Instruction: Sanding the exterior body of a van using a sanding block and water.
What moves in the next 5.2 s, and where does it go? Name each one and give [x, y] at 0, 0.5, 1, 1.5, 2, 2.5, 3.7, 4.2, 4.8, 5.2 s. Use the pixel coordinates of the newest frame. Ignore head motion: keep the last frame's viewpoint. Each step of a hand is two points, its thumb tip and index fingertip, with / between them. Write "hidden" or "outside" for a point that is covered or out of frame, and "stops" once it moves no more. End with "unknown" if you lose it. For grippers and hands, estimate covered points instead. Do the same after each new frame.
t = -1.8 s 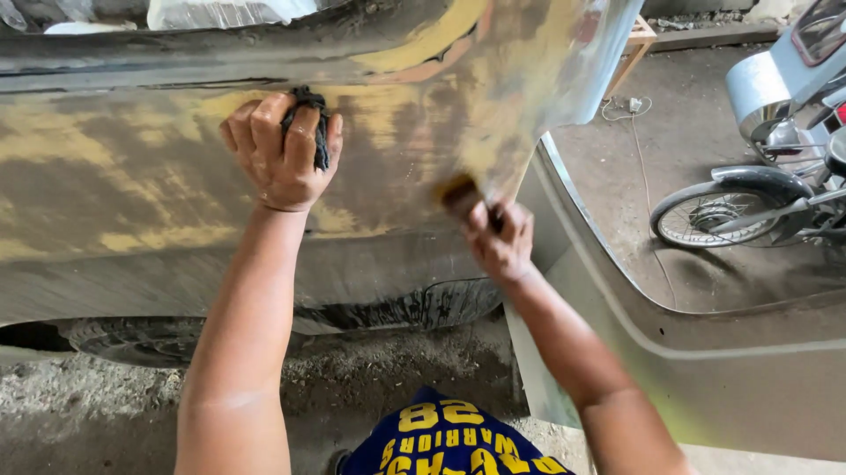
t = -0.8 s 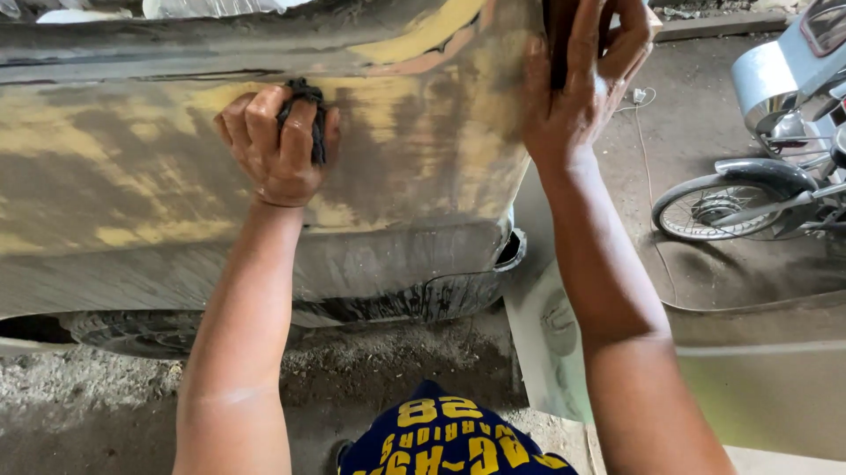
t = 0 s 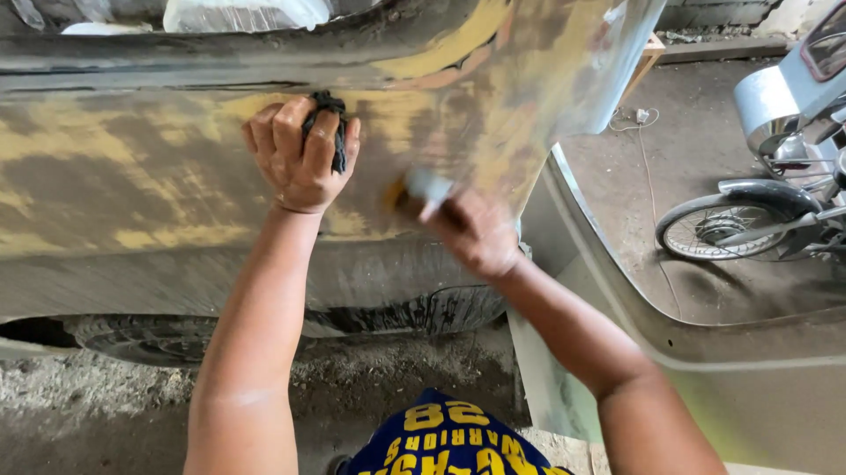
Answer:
brown sanding block with sandpaper: [443, 205] [524, 74] [528, 94] [520, 79] [466, 130] [457, 196] [445, 171] [428, 207] [433, 188] [421, 186]
dark gray and yellow rag: [328, 125] [332, 126] [335, 132] [341, 135] [345, 133] [345, 133] [344, 132] [343, 136] [340, 137] [337, 139]
left hand: [357, 116]/[334, 114] [361, 117]/[335, 112] [363, 120]/[341, 117] [361, 125]/[343, 123] [369, 118]/[349, 114] [369, 122]/[350, 119] [368, 128]/[349, 119] [365, 132]/[347, 121] [362, 132]/[346, 125] [357, 131]/[341, 126]
right hand: [463, 195]/[458, 175] [500, 139]/[505, 122] [490, 146]/[504, 102] [493, 127]/[504, 92] [471, 153]/[466, 135] [466, 199]/[455, 187] [455, 197]/[429, 184] [442, 202]/[433, 208] [450, 185]/[431, 185] [451, 185]/[448, 169]

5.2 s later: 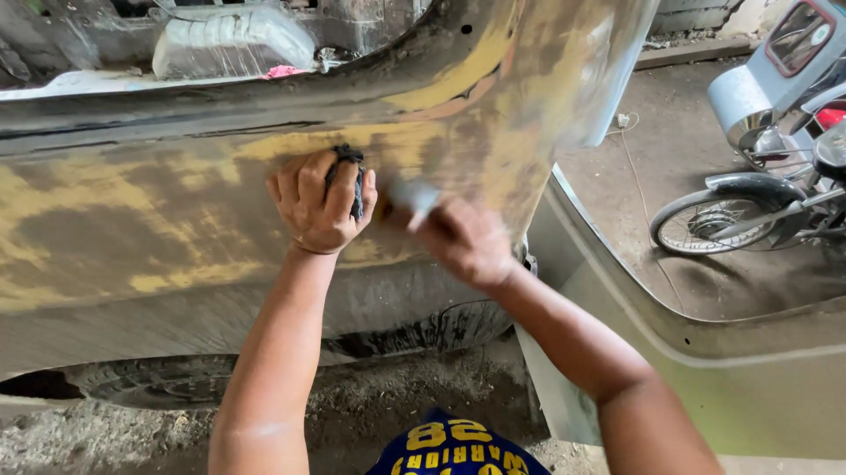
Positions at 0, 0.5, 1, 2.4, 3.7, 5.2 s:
brown sanding block with sandpaper: [430, 214] [581, 72] [602, 56] [429, 217] [414, 266] [477, 99]
left hand: [367, 167]/[352, 163] [367, 168]/[353, 163] [365, 167]/[350, 166] [359, 170]/[344, 160] [357, 185]/[344, 160] [360, 172]/[345, 159]
right hand: [459, 211]/[455, 196] [558, 128]/[577, 92] [558, 100]/[581, 64] [442, 219]/[427, 214] [418, 263]/[383, 261] [458, 148]/[465, 120]

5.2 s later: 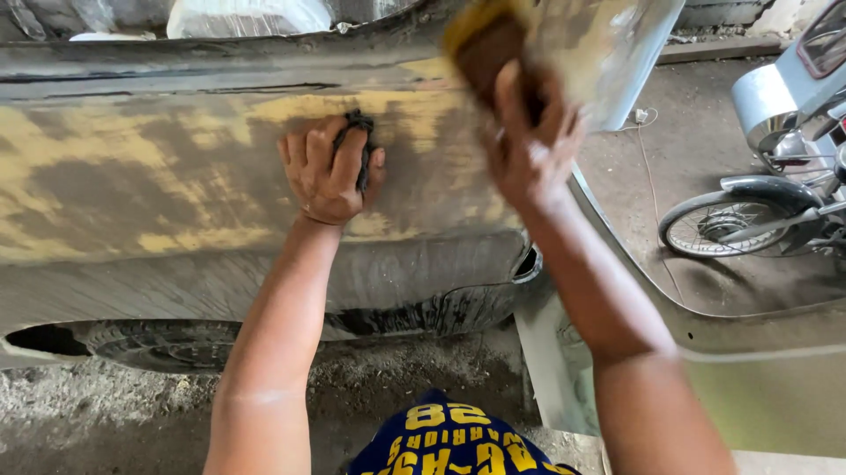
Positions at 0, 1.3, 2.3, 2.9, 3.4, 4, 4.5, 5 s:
brown sanding block with sandpaper: [500, 69] [450, 265] [439, 276] [429, 286] [339, 232] [319, 87] [375, 190] [368, 200]
dark gray and yellow rag: [357, 145] [418, 263] [417, 278] [465, 263] [499, 84] [476, 63] [451, 52] [426, 41]
left hand: [376, 141]/[361, 127] [456, 275]/[434, 227] [439, 280]/[424, 246] [428, 285]/[415, 258] [345, 227]/[318, 185] [351, 99]/[332, 52] [414, 177]/[440, 185] [402, 194]/[420, 200]
right hand: [477, 121]/[486, 90] [472, 252]/[450, 231] [455, 269]/[462, 269] [478, 253]/[487, 252] [484, 92]/[510, 67] [482, 74]/[487, 47] unknown

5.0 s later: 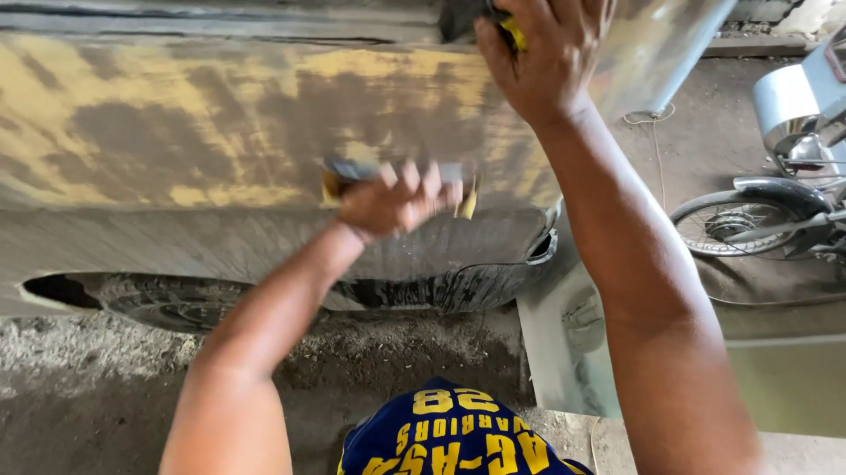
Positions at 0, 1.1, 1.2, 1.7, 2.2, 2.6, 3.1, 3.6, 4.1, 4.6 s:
brown sanding block with sandpaper: [399, 182] [414, 198] [404, 130] [409, 169] [385, 211] [375, 183] [342, 118] [337, 62] [324, 91] [338, 192]
dark gray and yellow rag: [482, 21] [524, 29] [522, 35] [534, 46] [530, 64] [534, 64] stops
left hand: [432, 178]/[454, 186] [451, 205]/[475, 198] [421, 129]/[440, 101] [425, 177]/[458, 162] [415, 226]/[446, 220] [399, 179]/[427, 163] [372, 115]/[387, 95] [371, 91]/[367, 49] [357, 102]/[350, 63] [368, 195]/[390, 185]
right hand: [496, 22]/[508, 3] [508, 18]/[540, 27] [502, 28]/[533, 33] [513, 40]/[540, 45] [518, 65]/[541, 60] [519, 59]/[545, 58] [517, 63]/[543, 60] [519, 64]/[545, 62] stops

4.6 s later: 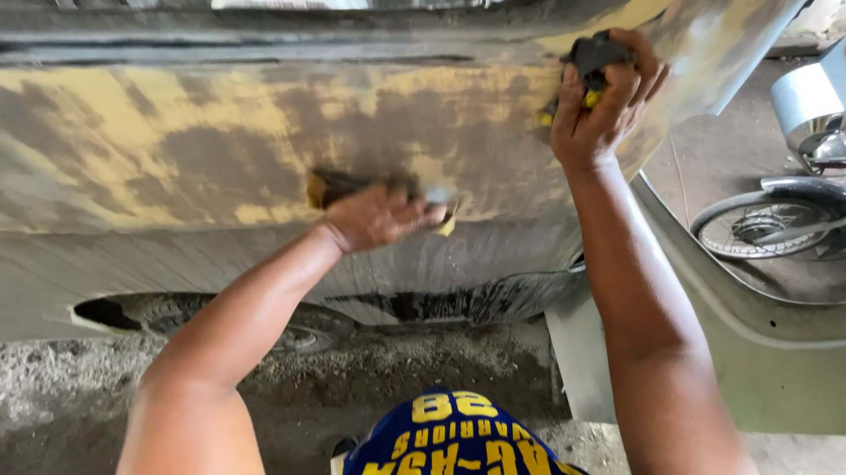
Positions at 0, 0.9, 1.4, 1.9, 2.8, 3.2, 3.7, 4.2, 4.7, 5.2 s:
brown sanding block with sandpaper: [382, 198] [439, 186] [463, 131] [498, 68] [436, 210] [346, 60] [362, 86] [463, 157] [505, 80] [502, 72]
dark gray and yellow rag: [591, 69] [581, 82] [651, 76] [647, 83] [647, 84] [403, 125] [496, 90] [605, 152] [608, 156] [604, 159]
left hand: [412, 200]/[432, 190] [452, 186]/[500, 176] [478, 129]/[522, 105] [501, 71]/[546, 32] [471, 202]/[508, 203] [388, 74]/[330, 25] [393, 95]/[365, 47] [490, 143]/[517, 136] [539, 88]/[574, 47] [539, 75]/[565, 32]
right hand: [574, 68]/[598, 64] [567, 76]/[596, 73] [627, 74]/[655, 68] [631, 80]/[661, 78] [610, 83]/[653, 73] [410, 122]/[427, 139] [494, 82]/[504, 96] [575, 151]/[596, 158] [591, 158]/[614, 157] [600, 163]/[614, 152]

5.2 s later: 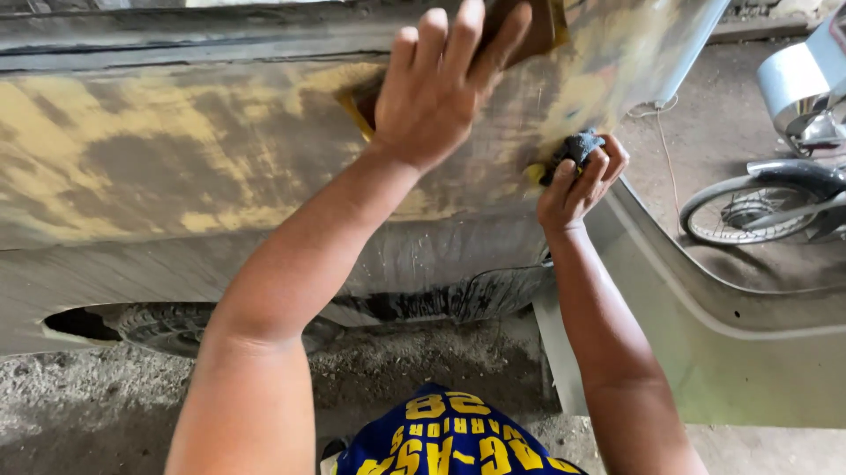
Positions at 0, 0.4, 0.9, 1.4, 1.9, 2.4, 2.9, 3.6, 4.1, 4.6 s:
brown sanding block with sandpaper: [456, 66] [408, 170] [381, 203] [369, 222] [353, 222] [389, 167] [404, 132] [428, 207] [423, 231] [153, 128]
dark gray and yellow rag: [574, 153] [576, 152] [574, 129] [547, 59] [494, 86] [531, 126] [536, 136] [582, 127] [589, 126] [296, 192]
left hand: [494, 68]/[515, 24] [446, 156]/[470, 153] [410, 194]/[451, 202] [395, 232]/[421, 223] [377, 230]/[401, 218] [425, 166]/[439, 149] [428, 134]/[447, 108] [459, 210]/[489, 195] [440, 226]/[485, 230] [192, 159]/[132, 117]
right hand: [569, 157]/[584, 146] [563, 153]/[585, 143] [558, 129]/[584, 119] [530, 61]/[556, 46] [500, 86]/[538, 103] [518, 124]/[533, 122] [526, 132]/[542, 133] [573, 127]/[587, 129] [579, 128]/[594, 125] [305, 229]/[290, 200]

